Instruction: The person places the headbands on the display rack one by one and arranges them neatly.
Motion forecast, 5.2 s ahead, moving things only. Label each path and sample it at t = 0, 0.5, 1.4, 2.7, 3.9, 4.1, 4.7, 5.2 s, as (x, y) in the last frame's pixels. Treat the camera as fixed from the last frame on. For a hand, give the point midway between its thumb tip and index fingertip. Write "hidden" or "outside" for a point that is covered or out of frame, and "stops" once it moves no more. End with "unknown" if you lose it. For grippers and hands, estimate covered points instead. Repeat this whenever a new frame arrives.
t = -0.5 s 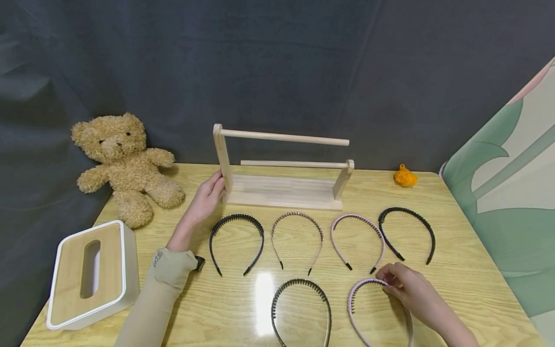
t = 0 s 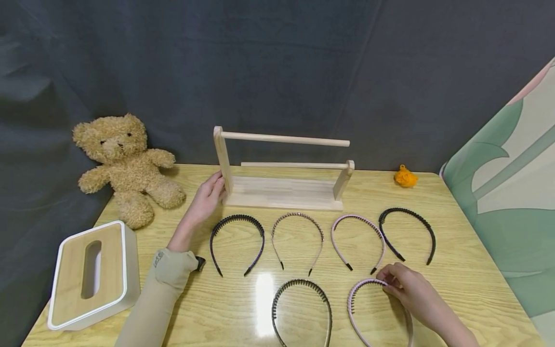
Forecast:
wide lilac toothed headband: (368, 280) (369, 277) (373, 267) (385, 215) (382, 170) (381, 166) (378, 148) (377, 138)
right hand: (386, 287) (387, 285) (396, 275) (408, 242) (394, 195) (393, 191) (389, 174) (385, 163)

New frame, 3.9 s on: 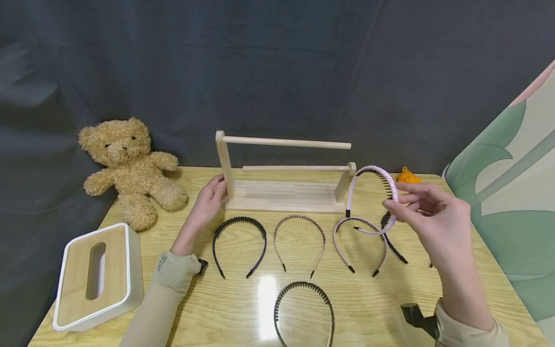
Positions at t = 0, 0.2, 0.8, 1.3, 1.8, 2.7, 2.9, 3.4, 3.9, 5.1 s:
wide lilac toothed headband: (383, 172) (382, 167) (379, 150) (378, 140) (370, 135) (350, 130) (346, 129) (332, 129) (321, 129) (294, 124)
right hand: (396, 196) (394, 192) (390, 176) (386, 165) (378, 159) (357, 152) (353, 151) (340, 150) (327, 150) (300, 143)

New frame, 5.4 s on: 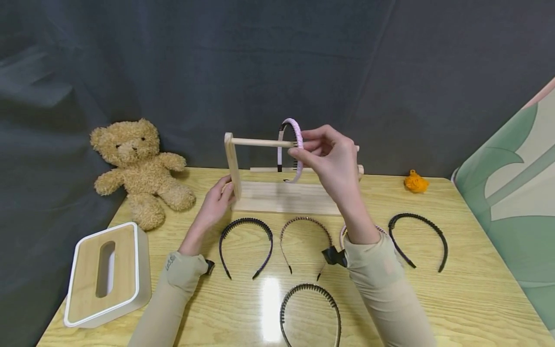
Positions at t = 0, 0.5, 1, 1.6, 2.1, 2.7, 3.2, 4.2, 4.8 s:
wide lilac toothed headband: (296, 125) (284, 124) (268, 123) (255, 127) (247, 135) (245, 136) (246, 142) stops
right hand: (301, 144) (288, 143) (272, 141) (258, 144) (250, 150) (248, 151) (253, 151) (290, 204) (312, 250)

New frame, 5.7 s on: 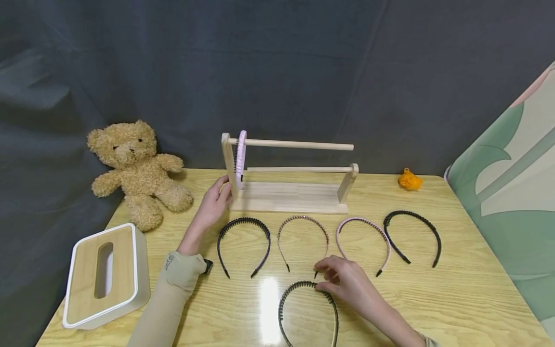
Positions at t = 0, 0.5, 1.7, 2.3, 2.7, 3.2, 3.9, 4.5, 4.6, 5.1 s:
black rhinestone toothed headband: (306, 282) (307, 282) (308, 281) (309, 278) (310, 268) (313, 254) (316, 230) (319, 210) (320, 205) (330, 188)
right hand: (320, 278) (322, 282) (322, 285) (324, 283) (326, 274) (334, 260) (342, 240) (345, 226) (347, 222) (355, 210)

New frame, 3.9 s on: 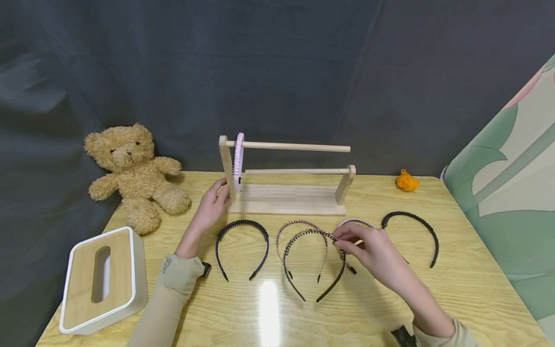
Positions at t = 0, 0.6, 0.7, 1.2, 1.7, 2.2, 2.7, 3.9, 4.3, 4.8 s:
black rhinestone toothed headband: (314, 231) (316, 212) (317, 207) (327, 189) (339, 179) (358, 166) (371, 154) (373, 136) (364, 132) (350, 129)
right hand: (339, 241) (342, 227) (344, 224) (352, 211) (360, 201) (373, 191) (384, 181) (381, 158) (372, 154) (357, 149)

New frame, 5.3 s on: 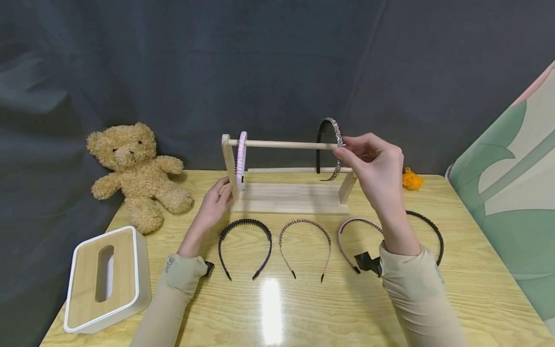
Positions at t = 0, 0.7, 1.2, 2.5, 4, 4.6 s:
black rhinestone toothed headband: (336, 125) (310, 123) (293, 123) (267, 132) (261, 145) (261, 145)
right hand: (344, 146) (318, 143) (301, 144) (275, 153) (273, 157) (312, 166)

